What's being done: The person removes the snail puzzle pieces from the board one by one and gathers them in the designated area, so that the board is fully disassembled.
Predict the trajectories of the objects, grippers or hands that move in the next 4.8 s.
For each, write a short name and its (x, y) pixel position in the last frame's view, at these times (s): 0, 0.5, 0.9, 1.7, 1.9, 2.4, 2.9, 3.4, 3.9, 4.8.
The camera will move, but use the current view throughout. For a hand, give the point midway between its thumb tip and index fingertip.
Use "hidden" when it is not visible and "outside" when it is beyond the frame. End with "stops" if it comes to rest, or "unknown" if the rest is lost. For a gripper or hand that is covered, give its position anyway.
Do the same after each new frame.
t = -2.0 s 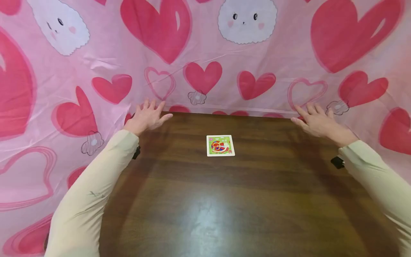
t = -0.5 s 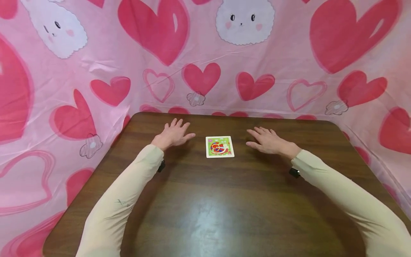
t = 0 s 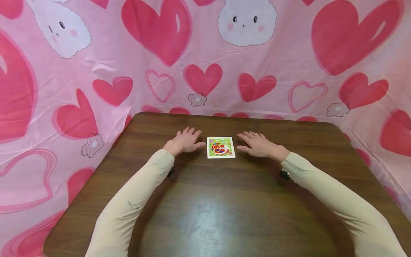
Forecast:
snail puzzle board: (221, 147) (221, 147) (221, 148) (225, 152) (227, 154) (234, 158) stops
pink and green corner puzzle piece: (213, 141) (213, 141) (213, 142) (218, 146) (220, 147) (226, 151) stops
green edge puzzle piece: (220, 141) (220, 141) (220, 142) (225, 146) (227, 147) (234, 151) stops
green corner puzzle piece: (227, 141) (227, 141) (227, 142) (232, 146) (234, 148) (241, 151) stops
red and green puzzle piece: (214, 147) (214, 147) (214, 148) (218, 152) (220, 154) (226, 157) stops
left hand: (202, 138) (209, 145) (211, 148) (216, 152) (218, 153) (224, 157) (225, 158) (226, 149) (225, 156) (226, 154)
right hand: (239, 142) (232, 146) (229, 150) (234, 156) (236, 157) (243, 161) stops

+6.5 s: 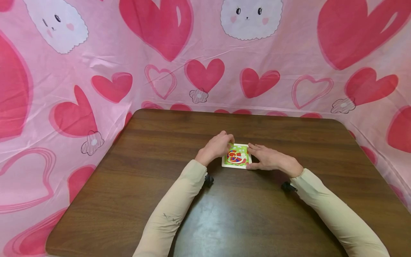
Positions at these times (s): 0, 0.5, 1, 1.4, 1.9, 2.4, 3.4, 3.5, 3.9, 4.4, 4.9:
pink and green corner puzzle piece: (231, 146) (227, 144) (216, 142) (207, 141) (199, 144) (196, 144) stops
left hand: (232, 146) (229, 142) (217, 139) (207, 139) (199, 141) (195, 142) (212, 136) (214, 136) (223, 139) (233, 144) (235, 149)

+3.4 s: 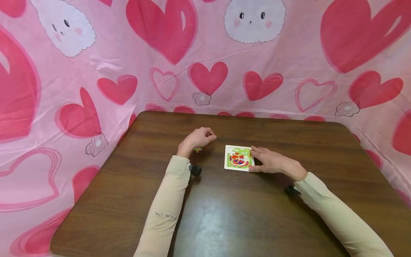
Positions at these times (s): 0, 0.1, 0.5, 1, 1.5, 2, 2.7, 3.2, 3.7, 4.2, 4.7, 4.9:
green edge puzzle piece: (239, 151) (239, 151) (239, 151) (239, 151) (239, 151) (240, 151) (241, 151) (241, 150) (241, 150) (240, 148) (228, 146) (222, 146)
left hand: (215, 138) (217, 138) (225, 141) (236, 147) (238, 152) (239, 152) (238, 153) (238, 151) (238, 149) (238, 145) (225, 144) (220, 143)

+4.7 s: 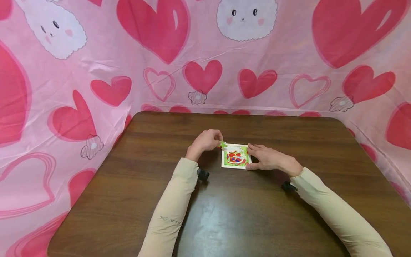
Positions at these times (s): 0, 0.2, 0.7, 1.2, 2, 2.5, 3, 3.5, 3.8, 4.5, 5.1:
green edge puzzle piece: (223, 145) (218, 145) (212, 144) (208, 146) stops
left hand: (221, 143) (216, 142) (210, 141) (206, 144) (205, 143) (214, 140) (226, 143) (237, 146) (243, 149) stops

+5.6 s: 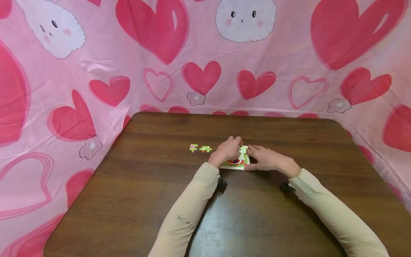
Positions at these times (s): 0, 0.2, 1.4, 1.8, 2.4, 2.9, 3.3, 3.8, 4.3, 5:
green corner puzzle piece: (243, 150) (243, 150) (237, 147) (224, 146) (215, 147) (217, 148) (217, 149) (217, 149) hidden hidden
left hand: (241, 150) (240, 150) (237, 145) (223, 143) (215, 144) (216, 145) (216, 142) (218, 142) (224, 148) (230, 156)

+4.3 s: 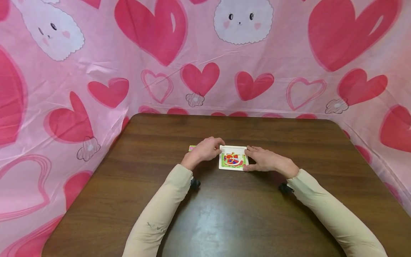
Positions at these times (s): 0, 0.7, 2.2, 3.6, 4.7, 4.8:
left hand: (223, 149) (229, 157) (230, 156) (225, 152) (226, 157) (227, 157)

